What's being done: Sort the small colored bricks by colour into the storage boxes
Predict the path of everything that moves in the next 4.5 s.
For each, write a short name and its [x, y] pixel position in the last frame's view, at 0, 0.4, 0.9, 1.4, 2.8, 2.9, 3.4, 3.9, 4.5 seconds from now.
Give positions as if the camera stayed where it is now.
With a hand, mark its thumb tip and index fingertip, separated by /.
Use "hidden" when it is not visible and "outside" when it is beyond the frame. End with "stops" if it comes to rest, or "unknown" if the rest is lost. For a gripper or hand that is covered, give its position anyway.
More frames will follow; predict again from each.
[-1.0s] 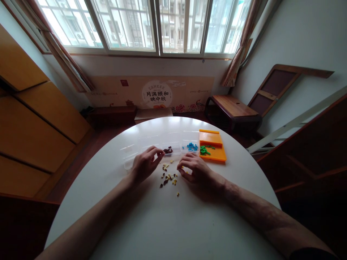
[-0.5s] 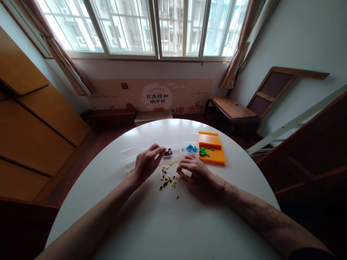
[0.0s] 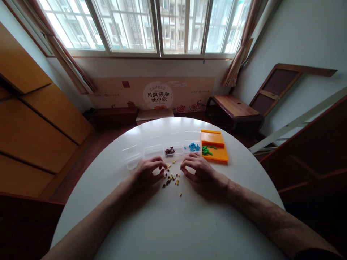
small brown brick: [165, 175] [166, 171] [163, 153] [168, 151] hidden hidden hidden hidden hidden
small brown brick: [177, 176] [177, 176] [177, 176] [177, 176] [177, 176] [175, 175] [176, 162] [174, 150] hidden
small brown brick: hidden hidden hidden hidden hidden hidden [163, 176] [163, 172] [167, 166]
left hand: [162, 170]/[166, 171] [163, 169]/[164, 169] [161, 154]/[162, 154] [166, 153]/[167, 154] [161, 178]/[163, 176] [160, 177]/[161, 176] [161, 176]/[162, 177] [161, 173]/[161, 175] [166, 167]/[166, 167]
right hand: [183, 170]/[183, 172] [182, 171]/[182, 173] [181, 172]/[182, 173] [183, 171]/[183, 173] [177, 177]/[175, 174] [176, 177]/[175, 176] [175, 164]/[175, 165] [175, 153]/[173, 152] [169, 168]/[169, 167]

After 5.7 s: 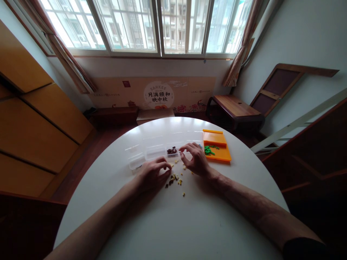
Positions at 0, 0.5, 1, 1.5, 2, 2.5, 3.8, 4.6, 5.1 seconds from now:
small brown brick: [171, 182] [171, 182] [171, 182] [171, 182] [171, 182] [172, 180] [171, 165] stops
small brown brick: [171, 169] [171, 169] [171, 164] [172, 165] [180, 150] [180, 150] hidden hidden hidden
left hand: [169, 170]/[170, 172] [170, 169]/[169, 171] [169, 165]/[167, 167] [169, 166]/[170, 167] [169, 173]/[169, 173] [171, 185]/[170, 180] [170, 166]/[170, 165] stops
right hand: [182, 154]/[180, 153] [182, 154]/[180, 154] [174, 168]/[175, 165] [174, 166]/[174, 167] [182, 151]/[182, 153] [182, 152]/[181, 153] [174, 165]/[173, 165] stops

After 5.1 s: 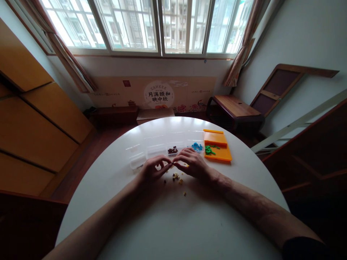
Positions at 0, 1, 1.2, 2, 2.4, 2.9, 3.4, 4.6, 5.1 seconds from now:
small brown brick: [173, 163] [179, 150] hidden hidden hidden hidden hidden hidden hidden
small brown brick: [165, 181] [167, 181] [167, 179] [172, 165] [173, 164] [173, 163] [179, 150] hidden hidden
small brown brick: [174, 179] [174, 179] [174, 179] [174, 179] [174, 179] [174, 179] [174, 178] [171, 164] [173, 164]
left hand: [172, 165]/[172, 165] [165, 186]/[166, 184] [167, 180]/[166, 181] [172, 167]/[170, 167] [172, 166]/[171, 166] [169, 163]/[171, 165] [172, 177]/[171, 175] [170, 166]/[169, 166] [172, 167]/[172, 165]
right hand: [175, 164]/[174, 164] [182, 153]/[181, 152] [182, 153]/[181, 152] [174, 166]/[173, 166] [174, 166]/[174, 166] [175, 164]/[175, 165] [182, 151]/[182, 152] [173, 166]/[174, 165] [174, 165]/[174, 167]

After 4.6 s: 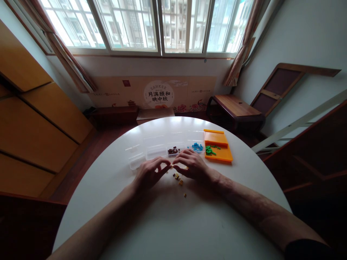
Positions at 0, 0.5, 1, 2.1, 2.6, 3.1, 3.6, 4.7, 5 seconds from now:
small brown brick: [171, 165] [173, 165] [173, 164] [180, 150] hidden hidden hidden hidden hidden
small brown brick: [174, 175] [174, 175] [174, 175] [175, 176] [170, 163] [172, 165] [179, 151] hidden hidden
left hand: [170, 167]/[168, 167] [172, 168]/[172, 167] [171, 166]/[170, 166] [173, 175]/[174, 177] [168, 165]/[169, 165] [169, 166]/[170, 166] [168, 165]/[168, 164] [164, 174]/[164, 170] [164, 174]/[165, 175]
right hand: [173, 167]/[174, 166] [174, 166]/[174, 168] [175, 165]/[175, 166] [182, 152]/[181, 152] [174, 166]/[173, 165] [174, 166]/[174, 166] [179, 153]/[180, 154] [192, 169]/[190, 169] [193, 170]/[191, 170]

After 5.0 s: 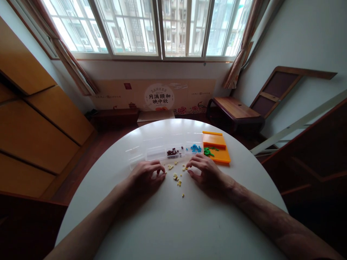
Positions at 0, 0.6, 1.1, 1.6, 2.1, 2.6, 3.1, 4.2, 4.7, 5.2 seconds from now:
small pale yellow brick: [165, 173] [158, 159] [156, 156] [156, 156] hidden hidden hidden hidden hidden hidden
tiny dark brick: [177, 178] [177, 178] [177, 178] [177, 178] [177, 178] [176, 177] [174, 170] [171, 171] [177, 149] hidden
left hand: [162, 174]/[163, 175] [156, 159]/[156, 160] [153, 156]/[153, 158] [154, 156]/[154, 157] [176, 181]/[175, 180] [174, 176]/[174, 177] [173, 171]/[172, 172] [168, 171]/[168, 171] [169, 177]/[166, 176] [171, 177]/[170, 177]
right hand: [190, 171]/[188, 171] [190, 170]/[187, 171] [190, 170]/[188, 169] [193, 172]/[191, 172] [191, 173]/[189, 174] [190, 173]/[188, 174] [187, 173]/[187, 172] [173, 173]/[173, 173] [178, 151]/[178, 152] [188, 165]/[186, 167]

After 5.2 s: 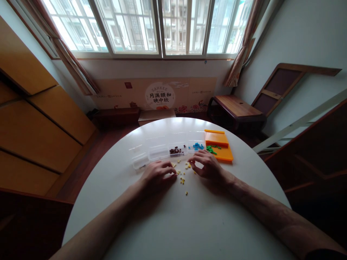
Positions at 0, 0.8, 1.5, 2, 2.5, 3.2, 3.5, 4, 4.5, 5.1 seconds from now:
small pale yellow brick: [177, 174] [161, 153] hidden hidden hidden hidden hidden hidden hidden hidden
small pale yellow brick: hidden hidden hidden [183, 170] [173, 161] [160, 155] [161, 154] hidden hidden hidden
left hand: [175, 174]/[175, 175] [159, 154]/[160, 155] [169, 162]/[169, 161] [181, 170]/[181, 169] [171, 161]/[172, 162] [159, 154]/[158, 156] [160, 154]/[159, 157] [171, 166]/[173, 166] [180, 174]/[181, 174] [180, 174]/[180, 175]
right hand: [192, 163]/[190, 165] [192, 168]/[191, 167] [189, 166]/[189, 167] [185, 170]/[185, 170] [187, 166]/[189, 167] [189, 168]/[188, 164] [190, 165]/[189, 166] [189, 166]/[189, 167] [185, 172]/[184, 171] [183, 176]/[185, 173]

